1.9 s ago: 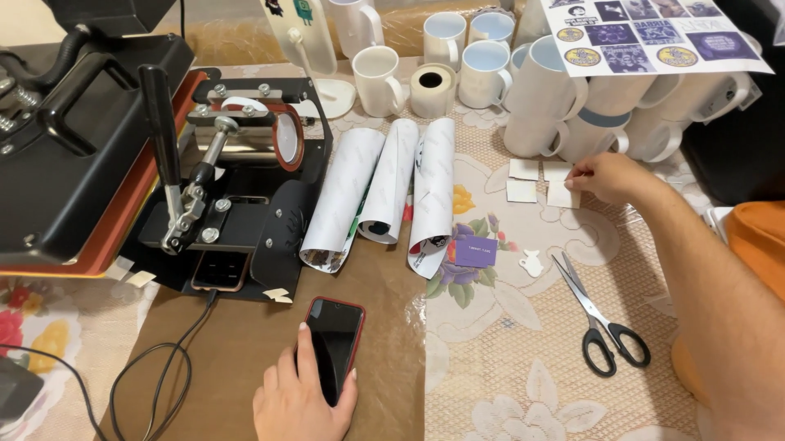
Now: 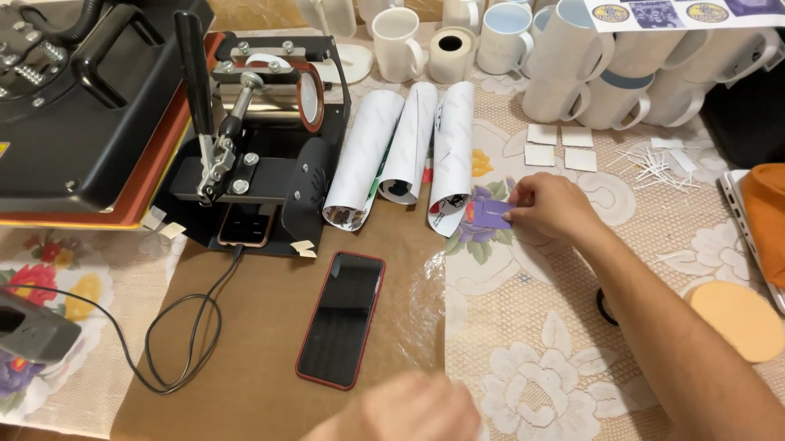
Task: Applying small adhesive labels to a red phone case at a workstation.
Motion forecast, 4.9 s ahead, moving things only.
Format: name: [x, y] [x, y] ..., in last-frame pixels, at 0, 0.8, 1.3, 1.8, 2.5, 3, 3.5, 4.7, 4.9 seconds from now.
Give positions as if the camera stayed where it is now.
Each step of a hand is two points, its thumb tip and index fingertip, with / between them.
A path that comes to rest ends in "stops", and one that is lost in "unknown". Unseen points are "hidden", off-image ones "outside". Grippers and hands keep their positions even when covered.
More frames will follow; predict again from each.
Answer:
smartphone in red cat case: [340, 320] [340, 320] [359, 308] [357, 299] stops
purple paper label with long text and white back: [493, 214] [488, 269] [495, 264] [496, 266] [467, 292] [461, 281] [465, 283] [499, 298] [499, 298]
small white cat-shaped tag: [554, 223] [554, 223] [554, 223] [554, 223] [554, 223] [547, 221] [541, 236] [569, 235] [581, 250]
left hand: [476, 416]/[447, 429] [439, 321]/[401, 292] [373, 335]/[321, 293] [403, 315]/[358, 271] [459, 278]/[460, 280] [445, 266]/[462, 271] [444, 262]/[466, 267] [522, 206]/[524, 202] [484, 215]/[508, 204]
right hand: [503, 216]/[514, 212] [508, 277]/[505, 269] [515, 270]/[513, 265] [515, 273]/[514, 260] [555, 243]/[541, 216] [558, 233]/[551, 218] [545, 244]/[526, 218] [572, 242]/[562, 219] [590, 235]/[561, 231]

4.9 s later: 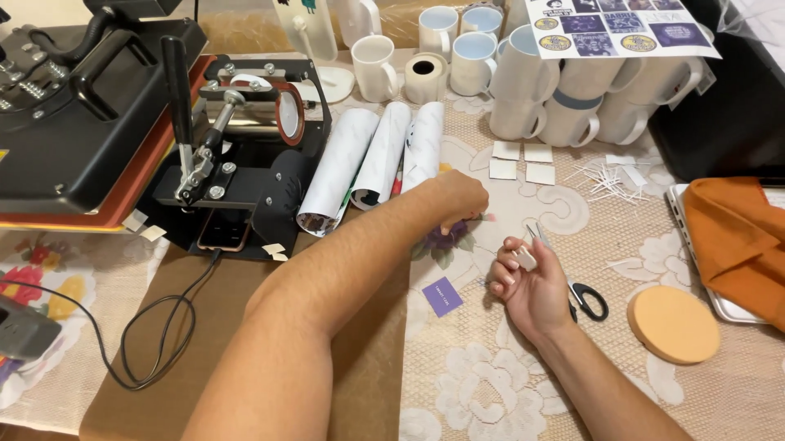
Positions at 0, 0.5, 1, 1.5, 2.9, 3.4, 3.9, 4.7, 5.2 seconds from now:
smartphone in red cat case: [287, 290] [287, 290] [287, 290] [287, 290] [287, 290] [287, 290] [287, 290] [295, 306] [371, 332]
purple paper label with short text and white back: hidden [480, 220] [479, 279] [474, 286] [446, 273] [442, 274] [447, 277] [328, 260] [378, 276]
small white cat-shaped tag: [525, 258] [506, 268] hidden hidden hidden hidden hidden hidden hidden
left hand: [445, 227]/[467, 217] [469, 218]/[471, 205] [473, 281]/[470, 303] [453, 273]/[450, 283] [435, 277]/[437, 273] [431, 271]/[433, 268] [434, 277]/[435, 273] [327, 330]/[292, 297] [345, 336]/[401, 330]
right hand: [532, 244]/[507, 240] [511, 248]/[491, 247] [506, 266]/[469, 254] [485, 270]/[458, 259] [463, 285]/[461, 281] [471, 280]/[461, 281] [462, 289]/[462, 284] [340, 259]/[344, 264] [393, 274]/[395, 281]

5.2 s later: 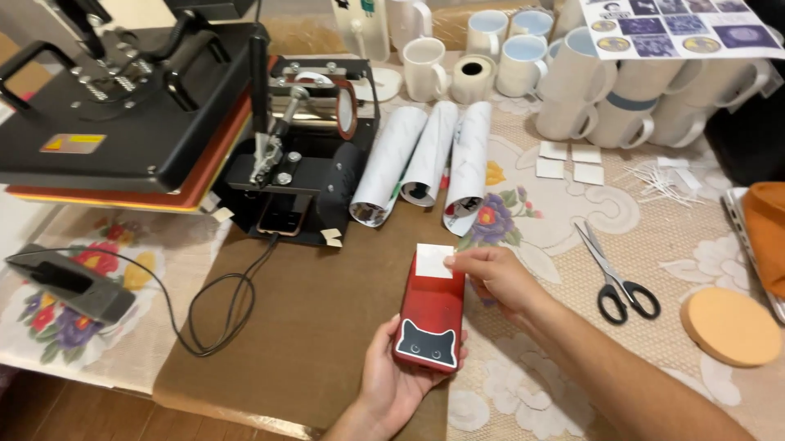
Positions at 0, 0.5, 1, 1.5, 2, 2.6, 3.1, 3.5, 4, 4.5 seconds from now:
smartphone in red cat case: [432, 311] [445, 319] stops
purple paper label with short text and white back: [434, 261] [447, 279] [441, 273] [439, 275] [441, 275] [440, 278] [441, 279] [441, 275] stops
left hand: [400, 317]/[452, 315] [419, 333]/[417, 350] [428, 273]/[430, 269] [428, 278]/[430, 277] [430, 277]/[432, 275] [431, 280]/[430, 278] [431, 282]/[428, 278] [420, 261]/[420, 282] [431, 276]/[432, 275] [428, 274]/[430, 273]
right hand: [446, 261]/[448, 269] [457, 280]/[460, 292] [443, 274]/[443, 275] [446, 270]/[444, 273] [439, 278]/[441, 278] [438, 279]/[438, 280] [442, 278]/[439, 285] [444, 278]/[442, 281] stops

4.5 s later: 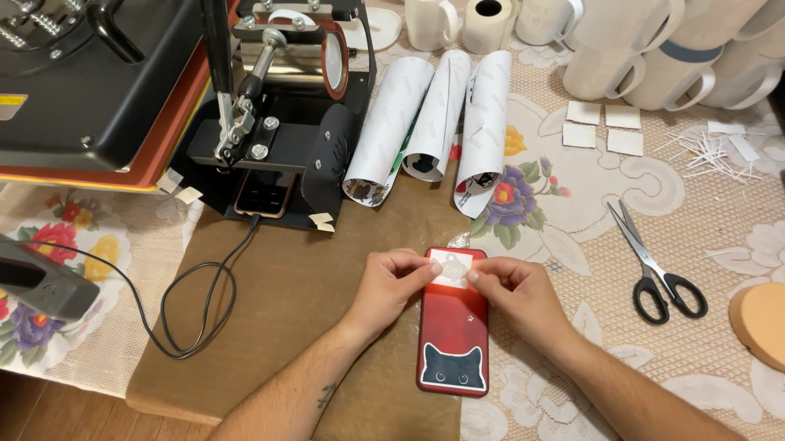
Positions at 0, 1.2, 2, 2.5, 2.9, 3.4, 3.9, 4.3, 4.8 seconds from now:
purple paper label with long text and white back: hidden hidden hidden [509, 284] [509, 284] [509, 284] [498, 289] [458, 274] [452, 271]
left hand: [439, 269]/[441, 266] [443, 268]/[442, 263] [449, 294]/[441, 316] [436, 263]/[438, 252] [447, 275]/[447, 267] [442, 274]/[443, 266] [440, 275]/[440, 267] [441, 273]/[441, 265] [446, 273]/[445, 266]
right hand: [463, 275]/[456, 272] [464, 274]/[464, 272] [455, 270]/[479, 290] [458, 264]/[457, 266] [458, 266]/[454, 265] [547, 278]/[504, 275] [511, 290]/[500, 284] [472, 277]/[475, 230] [463, 272]/[477, 234]

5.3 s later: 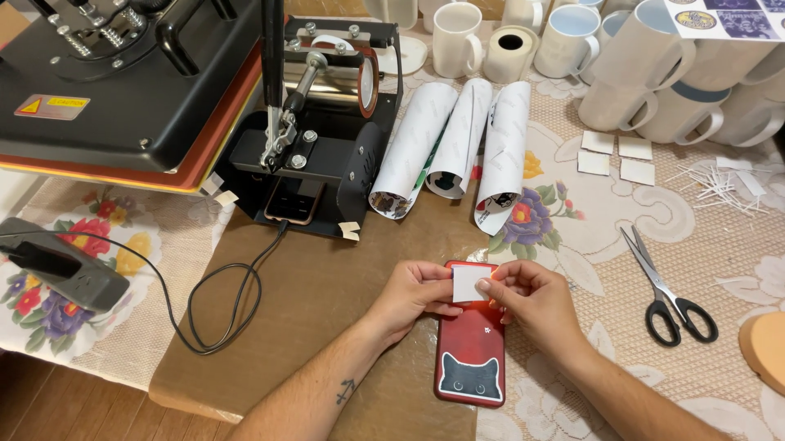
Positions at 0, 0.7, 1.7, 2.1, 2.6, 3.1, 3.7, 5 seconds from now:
smartphone in red cat case: [471, 333] [471, 333] [471, 333] [471, 333] [471, 333] [471, 333] [471, 333] [470, 310]
purple paper label with long text and white back: [471, 284] [472, 285] [474, 288] [467, 286] [468, 281] [462, 275] [460, 276] [471, 268]
left hand: [464, 285]/[464, 280] [465, 288]/[467, 284] [467, 291]/[470, 286] [453, 270]/[458, 282] [444, 275]/[450, 284] [445, 272]/[447, 280] [441, 276]/[443, 282] [497, 352]/[454, 297]
right hand: [482, 285]/[493, 280] [481, 285]/[482, 286] [481, 288]/[484, 294] [471, 287]/[474, 292] [472, 283]/[475, 289] [467, 273]/[469, 280] [465, 275]/[467, 284] [481, 267]/[486, 282]

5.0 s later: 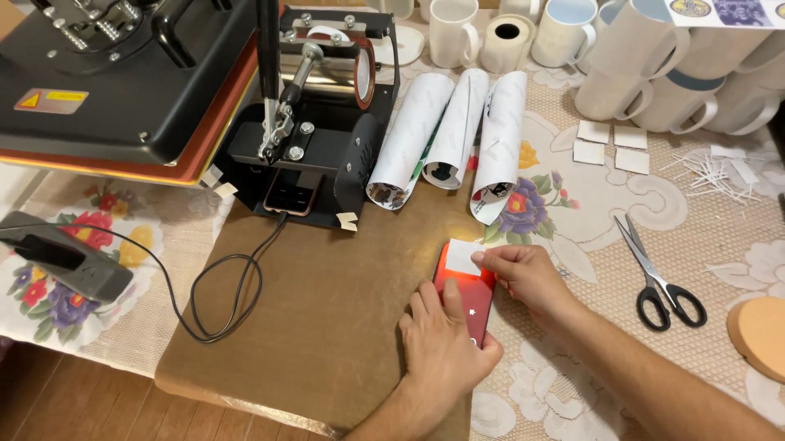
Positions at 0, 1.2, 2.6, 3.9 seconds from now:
smartphone in red cat case: [464, 298] [482, 240] [489, 244] [393, 280]
purple paper label with long text and white back: [464, 257] [503, 202] [507, 203] [500, 255]
left hand: [489, 339]/[447, 286] [477, 283]/[456, 265] [487, 288]/[465, 273] [363, 259]/[376, 275]
right hand: [474, 256]/[478, 270] [520, 210]/[522, 204] [524, 209]/[526, 210] [518, 262]/[508, 261]

